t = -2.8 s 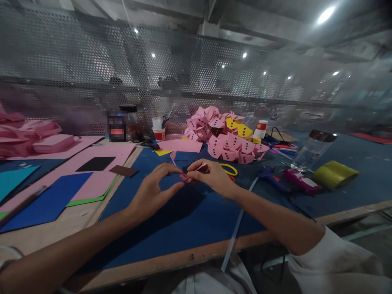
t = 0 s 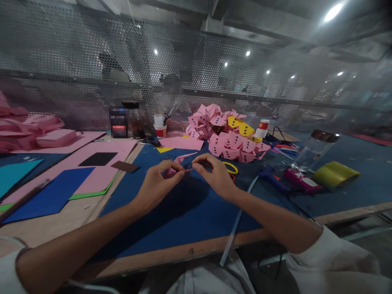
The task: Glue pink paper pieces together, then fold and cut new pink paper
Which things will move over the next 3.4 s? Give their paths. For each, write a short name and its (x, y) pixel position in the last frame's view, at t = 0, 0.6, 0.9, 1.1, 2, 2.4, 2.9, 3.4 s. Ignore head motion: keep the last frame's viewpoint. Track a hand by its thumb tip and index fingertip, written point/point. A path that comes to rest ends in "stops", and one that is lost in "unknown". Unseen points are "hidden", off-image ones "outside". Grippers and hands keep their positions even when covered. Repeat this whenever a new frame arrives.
right hand: (194, 164)/(193, 164) (189, 172)/(188, 171) stops

